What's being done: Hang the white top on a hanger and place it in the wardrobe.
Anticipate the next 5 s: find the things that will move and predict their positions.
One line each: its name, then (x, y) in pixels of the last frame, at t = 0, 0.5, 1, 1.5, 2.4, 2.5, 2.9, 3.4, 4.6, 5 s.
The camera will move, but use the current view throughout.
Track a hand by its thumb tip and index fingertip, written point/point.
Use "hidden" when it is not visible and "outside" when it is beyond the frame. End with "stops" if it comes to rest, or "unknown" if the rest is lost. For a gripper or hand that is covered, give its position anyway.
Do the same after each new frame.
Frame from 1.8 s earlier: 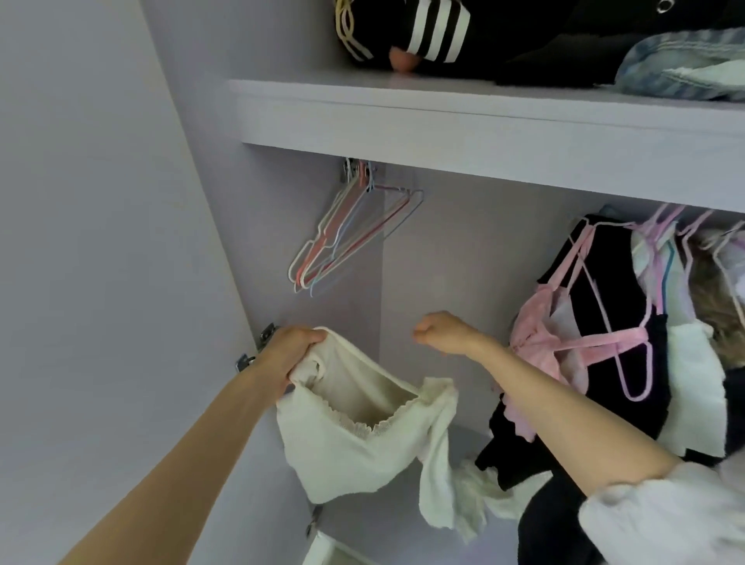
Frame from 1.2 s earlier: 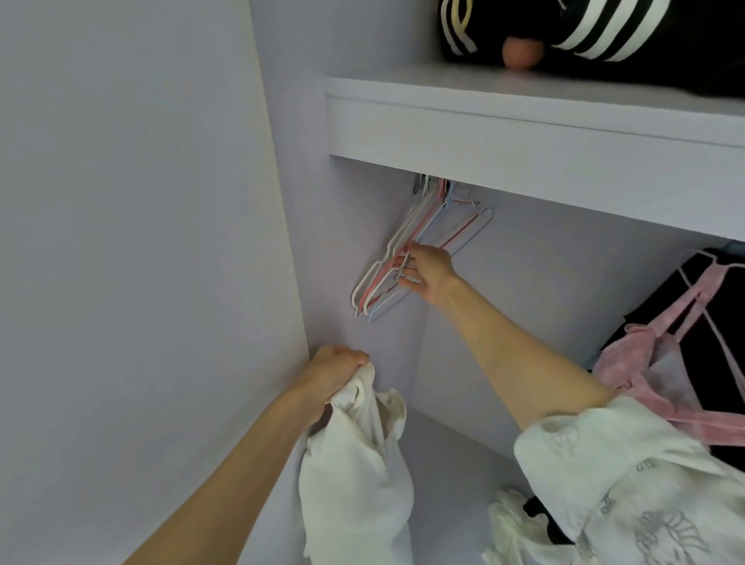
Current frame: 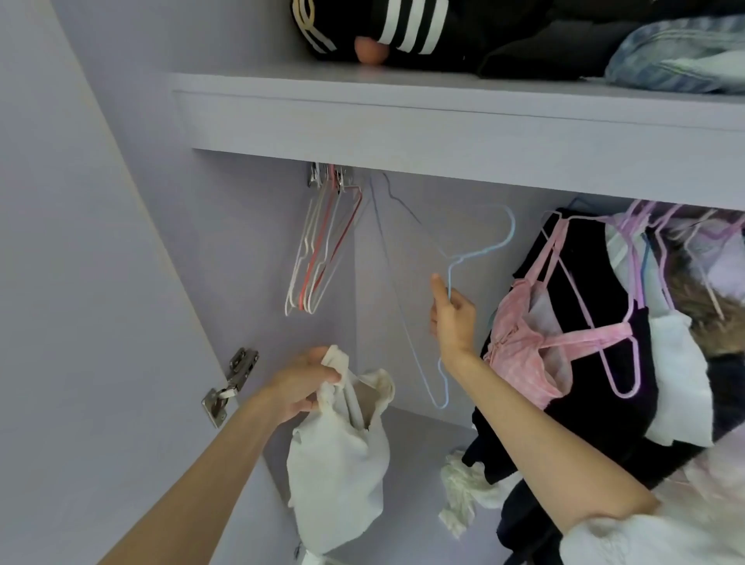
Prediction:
white long-sleeved top: (338, 466) (344, 474) (346, 470) (375, 439) (362, 436) (365, 430) (378, 428) (411, 439) (430, 399) (421, 406)
light blue hanger: (425, 291) (464, 386) (452, 390) (433, 364) (416, 371) (417, 367) (420, 359) (439, 368) (471, 324) (445, 322)
left hand: (337, 381)/(346, 360) (330, 377)/(339, 372) (362, 355)/(364, 375) (386, 344)/(390, 343) (406, 342)/(372, 358) (402, 340)/(381, 355) (399, 330)/(390, 339) (424, 341)/(414, 353) (387, 308)/(379, 322) (367, 318)/(363, 328)
right hand: (432, 275)/(444, 308) (479, 345)/(479, 370) (450, 341)/(446, 376) (434, 305)/(431, 343) (439, 396)/(444, 409) (469, 400)/(464, 405) (527, 433)/(525, 430) (537, 407)/(531, 401) (521, 351)/(539, 367) (520, 374)/(531, 350)

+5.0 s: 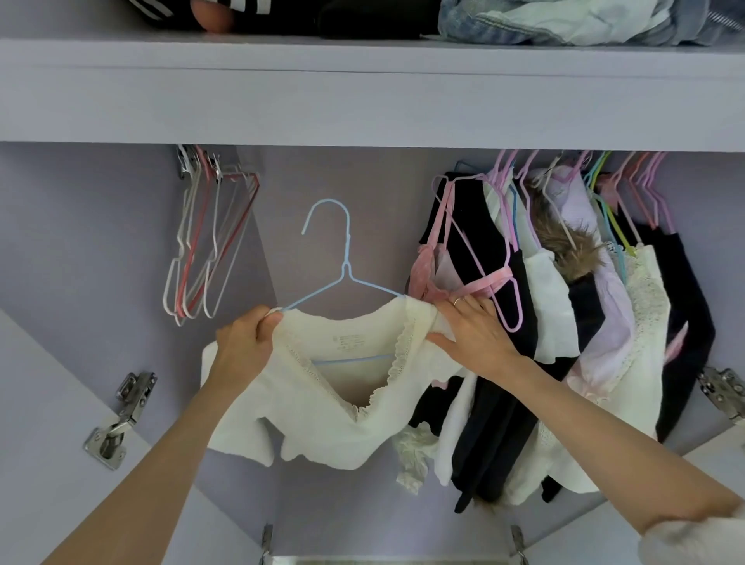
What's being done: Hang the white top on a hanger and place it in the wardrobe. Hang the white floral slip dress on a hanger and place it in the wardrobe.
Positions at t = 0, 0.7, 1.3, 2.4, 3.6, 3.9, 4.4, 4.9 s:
white long-sleeved top: (343, 384) (388, 403) (425, 337) (435, 328) hidden hidden hidden hidden
light blue hanger: (347, 297) (378, 293) (464, 215) (490, 216) hidden hidden hidden hidden
left hand: (272, 309)/(271, 321) (284, 309)/(289, 288) (316, 202)/(337, 122) (349, 340)/(361, 283) outside outside outside outside
right hand: (429, 331)/(437, 307) (433, 324)/(439, 336) (466, 281)/(467, 295) (487, 346)/(488, 325) outside outside outside outside

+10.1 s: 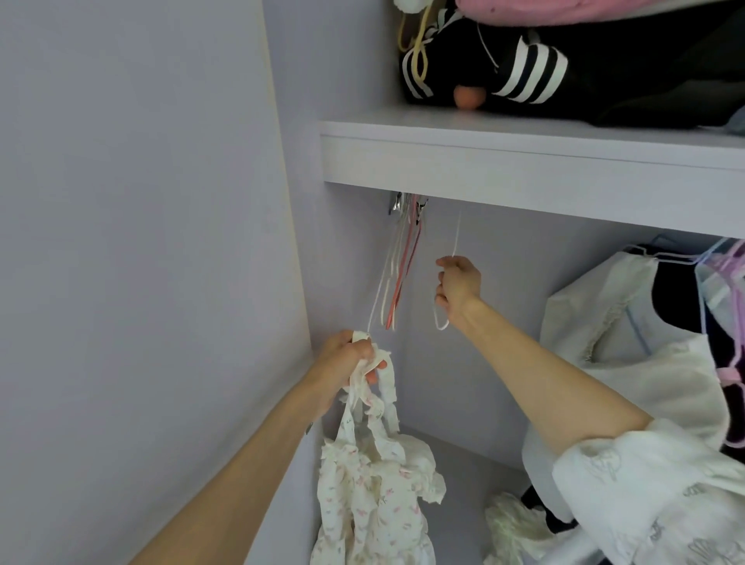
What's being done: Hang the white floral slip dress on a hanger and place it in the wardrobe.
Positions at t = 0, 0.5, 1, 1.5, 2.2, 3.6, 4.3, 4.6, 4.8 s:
white floral slip dress: (375, 489) (382, 502) (398, 538) (404, 546) (413, 548) (447, 525) (454, 521) (489, 512) (528, 487)
white wire hanger: (449, 268) (509, 338) (581, 455) (574, 494) (558, 474) (469, 408) (533, 371) (583, 362) (641, 359)
left hand: (368, 355)/(372, 347) (399, 368)/(403, 369) (420, 383)/(424, 390) (456, 409)/(459, 421) (481, 434)/(477, 421) (442, 428)/(445, 435) (510, 414)/(515, 416) (514, 372)/(521, 368) (534, 315)/(549, 278)
right hand: (452, 276)/(436, 265) (502, 342)/(506, 383) (594, 399)/(559, 417) (569, 420)/(598, 474) (554, 410)/(572, 444) (491, 337)/(494, 343) (523, 372)/(513, 379) (591, 377)/(578, 364) (634, 351)/(623, 341)

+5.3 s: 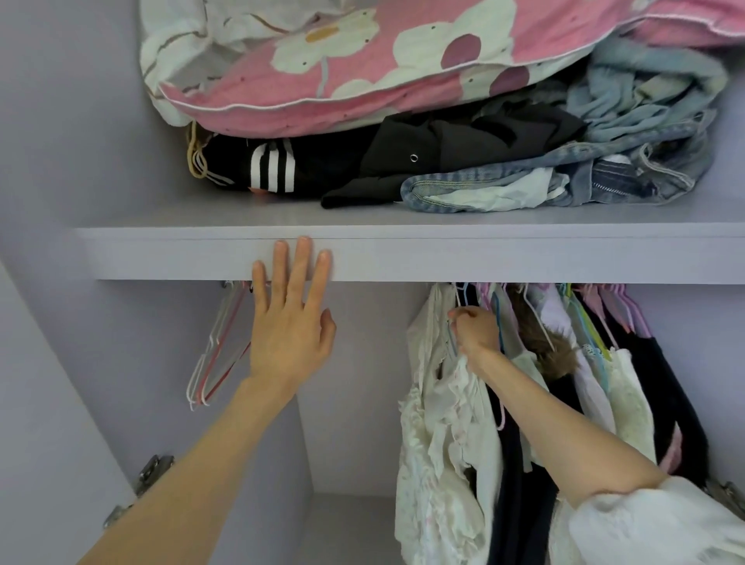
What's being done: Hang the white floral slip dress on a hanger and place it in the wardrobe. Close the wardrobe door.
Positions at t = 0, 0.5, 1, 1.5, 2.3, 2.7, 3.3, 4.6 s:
white floral slip dress: (436, 460) (417, 475) (425, 499) stops
plain pale wood wardrobe door: hidden hidden outside outside hidden hidden outside (661, 400)
left hand: (319, 309)/(319, 244) (316, 322)/(312, 246) (368, 419)/(360, 367) outside unknown
right hand: (462, 319)/(446, 319) (460, 341)/(450, 340) (521, 450)/(507, 459) outside unknown

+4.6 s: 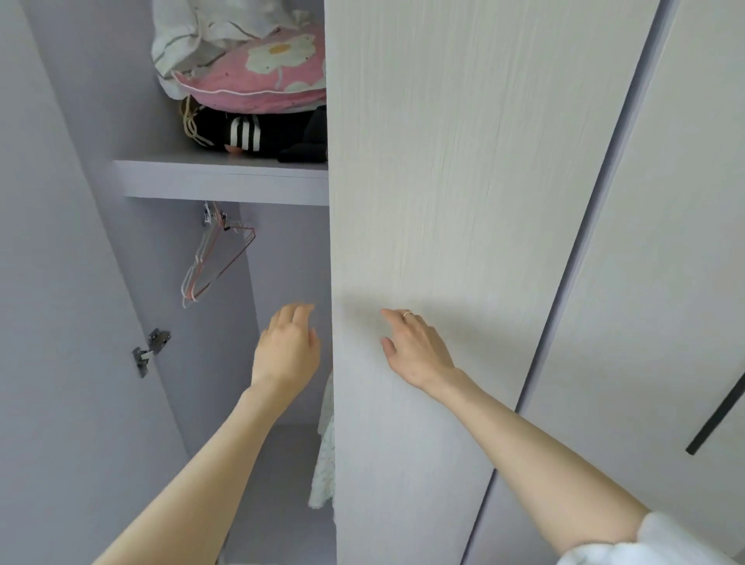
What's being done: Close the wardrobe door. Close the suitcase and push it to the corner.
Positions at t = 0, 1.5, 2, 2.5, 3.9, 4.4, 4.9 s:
wardrobe door with black edge handle: (64, 326) (32, 304) (177, 231) (202, 223) (355, 511) hidden hidden
left hand: (306, 325)/(305, 298) outside (276, 310)/(260, 258) (286, 297)/(295, 246) outside outside outside
right hand: (386, 333)/(384, 307) outside/(24, 435) (312, 314)/(335, 282) (361, 309)/(368, 251) outside outside outside

